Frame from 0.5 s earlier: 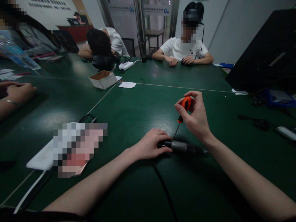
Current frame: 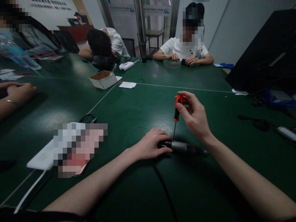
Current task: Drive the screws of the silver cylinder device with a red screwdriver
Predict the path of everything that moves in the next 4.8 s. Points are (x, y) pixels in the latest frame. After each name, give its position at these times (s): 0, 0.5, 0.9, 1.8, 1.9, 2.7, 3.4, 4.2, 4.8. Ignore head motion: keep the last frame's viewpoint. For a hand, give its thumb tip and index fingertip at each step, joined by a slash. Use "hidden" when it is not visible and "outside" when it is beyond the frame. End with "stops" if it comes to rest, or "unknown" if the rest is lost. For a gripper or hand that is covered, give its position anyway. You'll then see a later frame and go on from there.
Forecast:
red and black screwdriver: (178, 111) (179, 111) (183, 111) (183, 111) (181, 111) (186, 101) (177, 133) (189, 122) (254, 167)
silver and black corded cylinder device: (180, 147) (180, 147) (181, 147) (180, 147) (180, 147) (182, 146) (184, 147) (186, 148) (240, 158)
left hand: (173, 152)/(173, 142) (173, 152)/(173, 142) (173, 152)/(173, 142) (173, 152)/(173, 142) (173, 152)/(173, 142) (173, 152)/(173, 142) (173, 152)/(172, 143) (168, 155)/(173, 144) (172, 147)/(174, 136)
right hand: (177, 105)/(178, 95) (180, 103)/(182, 96) (177, 105)/(186, 97) (178, 104)/(185, 96) (178, 104)/(182, 96) (183, 103)/(177, 98) (174, 138)/(173, 141) (182, 130)/(182, 130) (240, 164)/(234, 156)

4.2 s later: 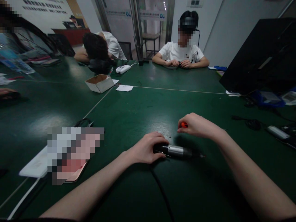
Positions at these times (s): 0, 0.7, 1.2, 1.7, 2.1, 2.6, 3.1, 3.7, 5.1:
red and black screwdriver: (185, 125) (247, 166) (250, 167) (253, 169) (222, 156) (193, 143) (169, 133) (172, 135) hidden
silver and black corded cylinder device: (177, 150) (233, 158) outside stops
tiny dark screw: (170, 137) (170, 137) (170, 137) (170, 137) (170, 137) (167, 136) (164, 134) (163, 135) hidden
left hand: (164, 157)/(170, 146) (168, 150)/(170, 138) (169, 147)/(170, 139) (168, 144)/(169, 139) (165, 140)/(166, 138) (163, 140)/(165, 138) (162, 137)/(164, 138) (162, 136)/(162, 138) (166, 137)/(165, 137)
right hand: (178, 132)/(178, 132) (234, 164)/(228, 156) unknown

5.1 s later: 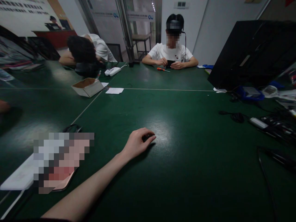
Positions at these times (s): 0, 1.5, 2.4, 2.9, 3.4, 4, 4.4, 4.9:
silver and black corded cylinder device: (288, 161) (288, 161) (288, 161) (288, 161) (207, 152) (175, 149) (151, 149) (155, 148)
left hand: (155, 136)/(155, 137) (155, 137)/(155, 137) (155, 136)/(155, 137) (155, 137)/(155, 138) (155, 136)/(155, 137) (152, 136)/(154, 136) (144, 151)/(151, 143) (149, 157)/(149, 147)

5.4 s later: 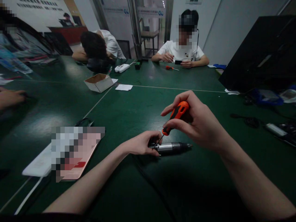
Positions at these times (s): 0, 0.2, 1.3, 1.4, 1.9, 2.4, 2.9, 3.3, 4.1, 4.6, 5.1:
red and black screwdriver: (175, 117) (173, 118) (166, 126) (166, 126) (166, 128) (165, 130) (161, 141) (165, 137) (167, 132) (167, 130) (167, 128)
silver and black corded cylinder device: (166, 148) (166, 147) (166, 147) (166, 147) (166, 147) (165, 149) (171, 146) (168, 149) (168, 147) stops
left hand: (159, 157)/(159, 145) (160, 156)/(159, 145) (162, 153)/(162, 145) (162, 153)/(162, 145) (162, 153)/(163, 145) (163, 152)/(162, 147) (168, 153)/(164, 149) (167, 154)/(167, 146) (163, 148)/(167, 148) (165, 149)/(165, 148) (166, 147)/(166, 146)
right hand: (165, 122)/(172, 108) (162, 125)/(168, 112) (159, 134)/(160, 124) (158, 134)/(160, 124) (158, 136)/(159, 125) (161, 141)/(158, 130) (161, 146)/(158, 141) (166, 144)/(162, 141) (166, 139)/(164, 134) (166, 138)/(162, 131) (166, 135)/(162, 128)

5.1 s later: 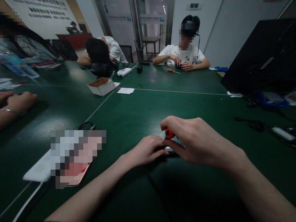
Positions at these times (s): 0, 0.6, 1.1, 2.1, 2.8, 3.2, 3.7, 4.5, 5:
right hand: (168, 141)/(164, 133) (167, 138)/(166, 134) (165, 136)/(164, 128) (168, 134)/(163, 126) (171, 137)/(166, 132) (166, 139)/(170, 133) (163, 138)/(172, 131) (171, 136)/(167, 128) (166, 139)/(171, 135)

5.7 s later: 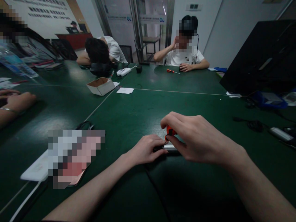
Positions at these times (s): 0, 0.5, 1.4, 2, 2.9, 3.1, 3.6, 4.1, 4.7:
right hand: (171, 136)/(164, 131) (167, 136)/(166, 133) (165, 140)/(168, 133) (164, 137)/(170, 131) (165, 138)/(166, 129) (173, 137)/(165, 129) (168, 136)/(170, 127) (172, 135)/(166, 129) (173, 139)/(165, 132)

